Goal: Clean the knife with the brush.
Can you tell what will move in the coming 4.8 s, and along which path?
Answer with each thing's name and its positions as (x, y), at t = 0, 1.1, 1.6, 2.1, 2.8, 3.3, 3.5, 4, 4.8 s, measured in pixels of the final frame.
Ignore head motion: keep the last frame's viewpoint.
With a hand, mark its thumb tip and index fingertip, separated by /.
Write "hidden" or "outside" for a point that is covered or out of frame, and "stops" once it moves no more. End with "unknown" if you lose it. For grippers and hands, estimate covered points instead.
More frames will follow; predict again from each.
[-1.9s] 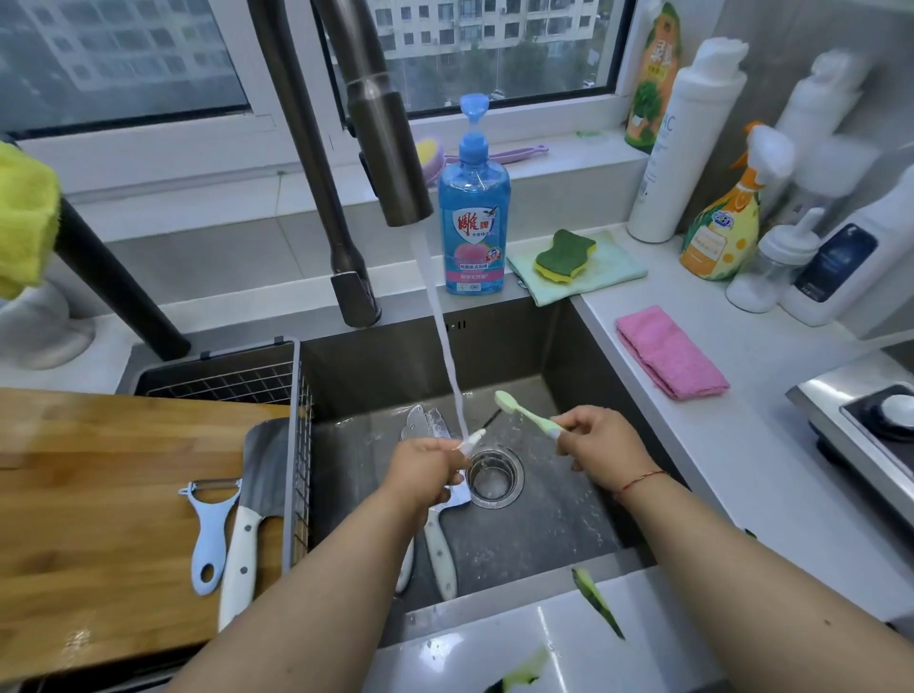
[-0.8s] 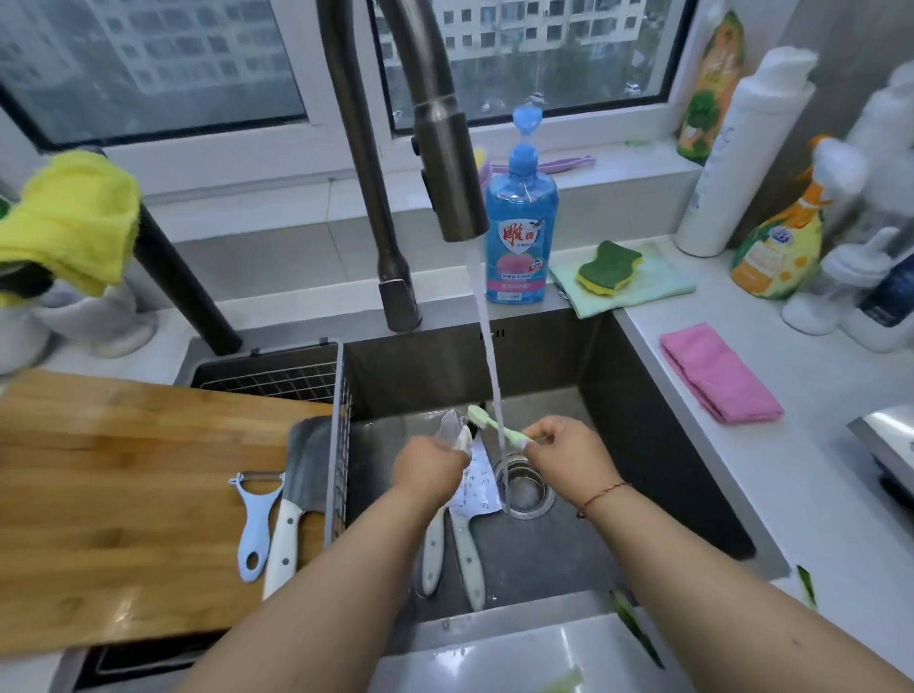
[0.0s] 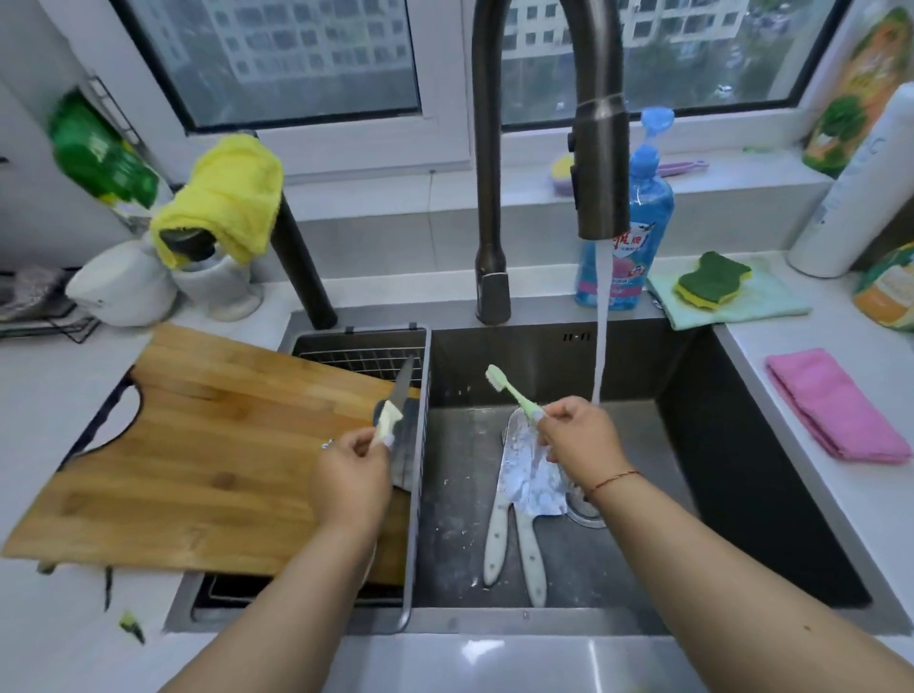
light green toothbrush: (531, 410) (576, 446) (575, 523) (558, 527) (627, 491) (654, 475) (648, 472) (640, 469) (621, 473)
pointed white-handled chef's knife: (504, 493) (504, 493) (511, 490) (502, 488) (516, 469) (590, 470) (585, 470) (571, 465) (565, 451)
left hand: (383, 435)/(383, 431) (508, 455)/(523, 485) (490, 459)/(524, 504) (476, 467)/(516, 510) (505, 480)/(511, 493) (580, 475)/(576, 494) (578, 474)/(574, 493) (563, 463)/(560, 479) (551, 451)/(555, 473)
right hand: (538, 414)/(536, 421) (602, 461)/(592, 463) (573, 521)/(580, 535) (558, 526)/(564, 537) (627, 483)/(624, 499) (657, 487)/(661, 487) (658, 487)/(656, 486) (649, 482)/(646, 482) (638, 486)/(633, 486)

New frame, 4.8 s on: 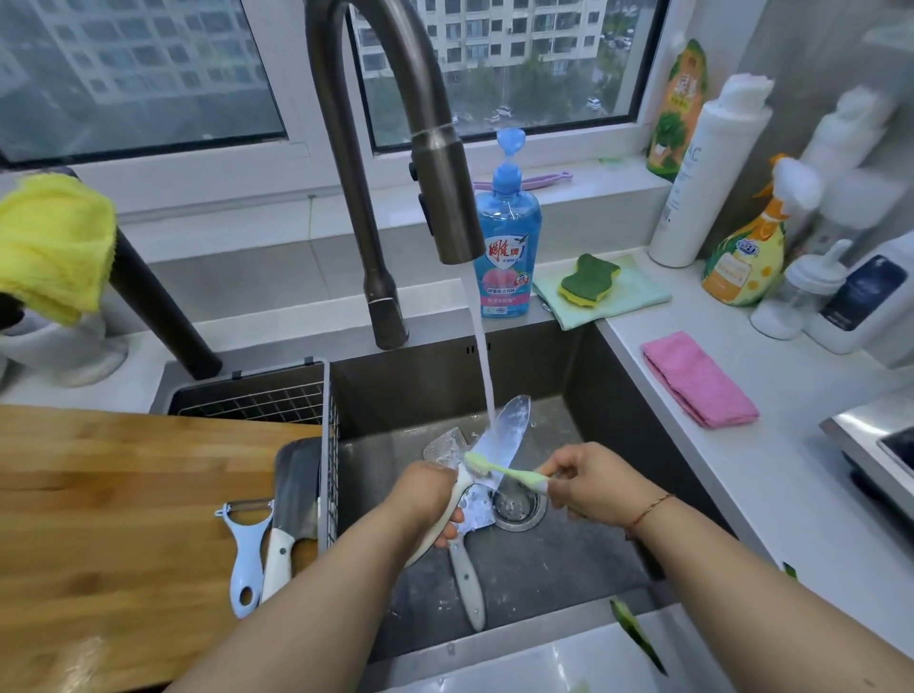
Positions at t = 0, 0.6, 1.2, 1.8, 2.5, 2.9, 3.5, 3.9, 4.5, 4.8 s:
light green toothbrush: (528, 479) (572, 433) (525, 478) (554, 446) (584, 416) (532, 469) (527, 473) (558, 433) (495, 427) (462, 432)
pointed white-handled chef's knife: (473, 469) (481, 486) (479, 467) (488, 470) (491, 467) (482, 458) (472, 454) (470, 463) (388, 471) (318, 467)
left hand: (461, 470)/(468, 492) (470, 489)/(465, 502) (471, 487)/(480, 491) (477, 489)/(491, 496) (480, 488)/(493, 491) (458, 438)/(490, 481) (428, 410)/(488, 469) (481, 464)/(476, 488) (400, 498)/(384, 509) (350, 505)/(322, 496)
right hand: (545, 488)/(540, 490) (578, 442)/(578, 446) (534, 489)/(520, 481) (561, 449)/(552, 447) (588, 419)/(583, 420) (540, 472)/(528, 470) (536, 474)/(524, 468) (567, 435)/(557, 436) (507, 430)/(505, 439) (476, 434)/(476, 449)

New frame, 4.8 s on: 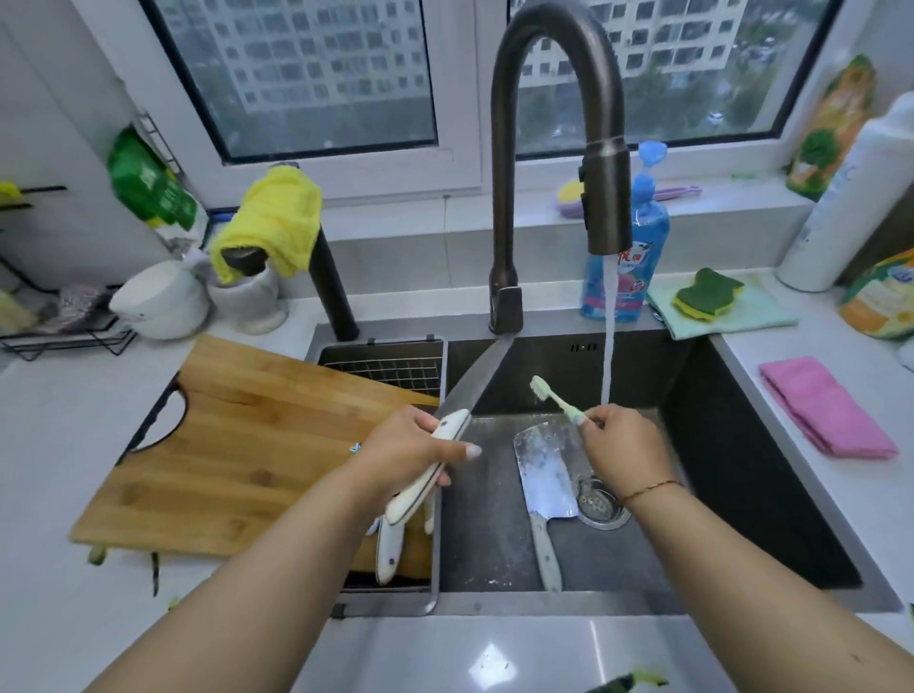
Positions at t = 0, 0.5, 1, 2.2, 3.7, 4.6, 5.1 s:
light green toothbrush: (571, 413) (542, 425) (567, 438) (662, 453) (566, 439) (605, 452) (616, 491)
pointed white-handled chef's knife: (456, 414) (387, 444) (411, 462) (540, 449) (391, 458) (398, 470) (398, 470)
left hand: (478, 450)/(453, 440) (378, 457)/(371, 475) (411, 471)/(405, 487) (525, 459)/(532, 464) (383, 465)/(384, 478) (544, 465)/(545, 477) (552, 512)/(540, 510)
right hand: (585, 416)/(582, 431) (556, 427)/(552, 443) (575, 439)/(570, 451) (673, 454)/(667, 473) (579, 440)/(575, 459) (627, 460)/(621, 476) (623, 489)/(632, 487)

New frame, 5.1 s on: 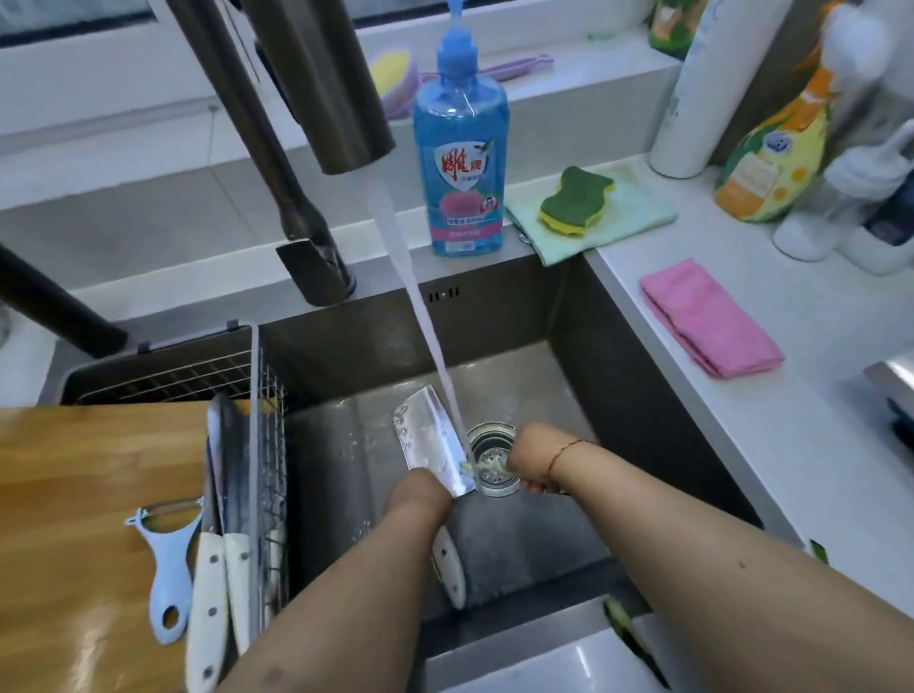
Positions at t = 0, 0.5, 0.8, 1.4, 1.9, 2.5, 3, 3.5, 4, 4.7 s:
light green toothbrush: (503, 467) (510, 455) (520, 442) (563, 452) (564, 409) (560, 405) (531, 444) (534, 402) (552, 409) (515, 447)
white-handled cleaver: (440, 479) (446, 478) (449, 465) (488, 463) (479, 476) (467, 471) (440, 455) (455, 456) (487, 459) (460, 476)
left hand: (443, 498)/(432, 495) (461, 508)/(443, 508) (460, 483)/(463, 481) (475, 479)/(474, 484) (467, 487)/(455, 486) (456, 482)/(448, 486) (432, 466)/(424, 469) (442, 467)/(449, 468) (489, 500)/(464, 465) (464, 508)/(464, 502)
right hand: (512, 460)/(518, 461) (521, 447)/(531, 469) (532, 435)/(538, 458) (571, 459)/(567, 467) (576, 416)/(572, 429) (566, 411)/(563, 425) (543, 450)/(536, 456) (528, 411)/(538, 431) (502, 451)/(508, 431) (522, 438)/(508, 445)

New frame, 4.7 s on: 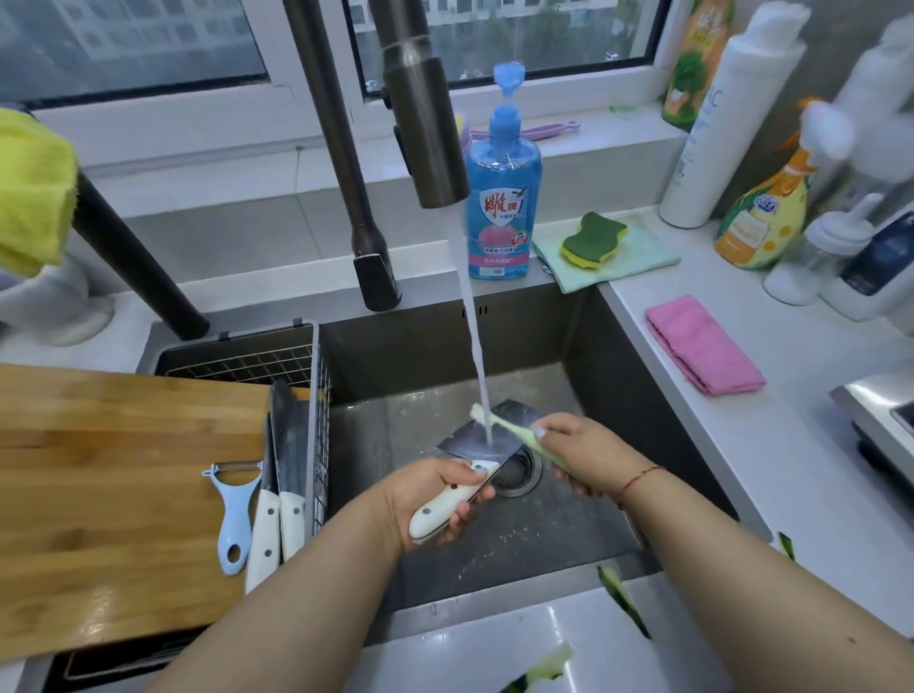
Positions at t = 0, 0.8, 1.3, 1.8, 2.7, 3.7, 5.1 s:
light green toothbrush: (530, 437) (528, 448) (498, 455) (524, 413) (491, 432) (536, 415) (519, 452)
white-handled cleaver: (483, 456) (467, 448) (473, 451) (453, 445) (457, 445) (450, 451) (462, 470)
left hand: (484, 484)/(485, 478) (455, 446)/(469, 463) (466, 486)/(470, 470) (447, 483)/(435, 464) (457, 483)/(452, 465) (439, 484)/(434, 474) (434, 511)/(428, 507)
right hand: (536, 429)/(524, 436) (531, 443)/(512, 438) (507, 457)/(487, 442) (533, 416)/(516, 402) (492, 430)/(480, 422) (539, 416)/(527, 411) (534, 461)/(530, 469)

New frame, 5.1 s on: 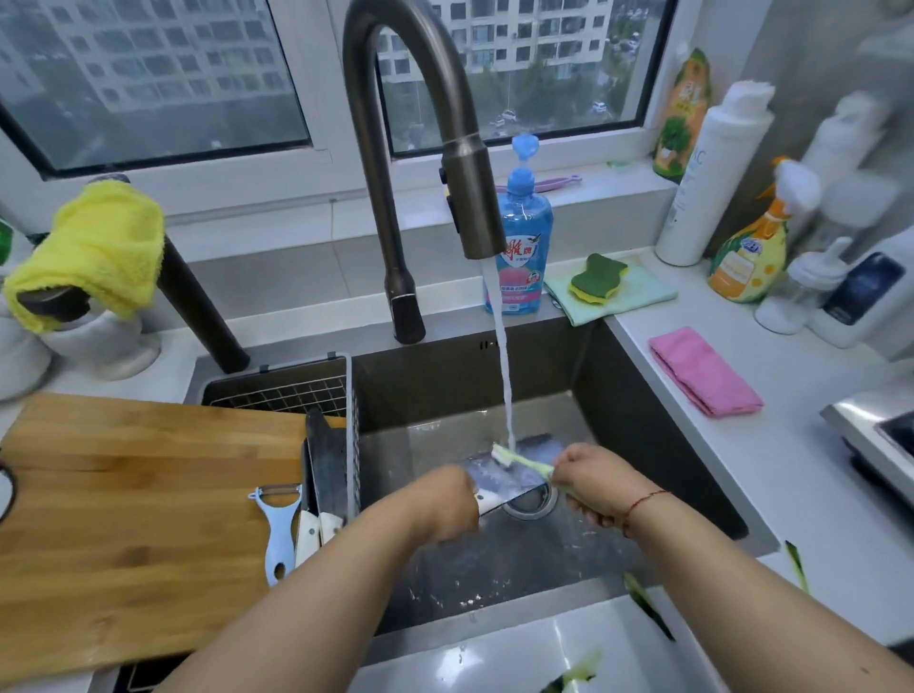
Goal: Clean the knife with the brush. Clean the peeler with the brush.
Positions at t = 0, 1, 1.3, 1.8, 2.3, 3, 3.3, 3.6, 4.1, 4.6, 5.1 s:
light green toothbrush: (544, 470) (564, 439) (547, 449) (509, 449) (492, 446) (485, 446) (479, 448) (493, 448) (573, 441) (545, 420) (561, 419)
white-handled cleaver: (493, 487) (473, 458) (464, 443) (374, 436) (367, 448) (266, 474) (304, 493) (313, 483) stops
left hand: (468, 526)/(464, 521) (465, 480)/(467, 484) (465, 459)/(459, 465) (376, 475)/(377, 475) (354, 480)/(361, 482) (262, 499)/(259, 491) (294, 512)/(299, 520) (301, 501)/(292, 499) (508, 425)/(522, 403) (414, 311)/(419, 298) (509, 392)/(502, 388)
right hand: (558, 478)/(555, 485) (564, 443)/(562, 441) (546, 459)/(546, 457) (511, 452)/(512, 457) (494, 450)/(496, 460) (482, 454)/(489, 464) (477, 456)/(482, 467) (496, 463)/(496, 469) (582, 452)/(577, 459) (547, 431)/(548, 427) (556, 420)/(571, 431)

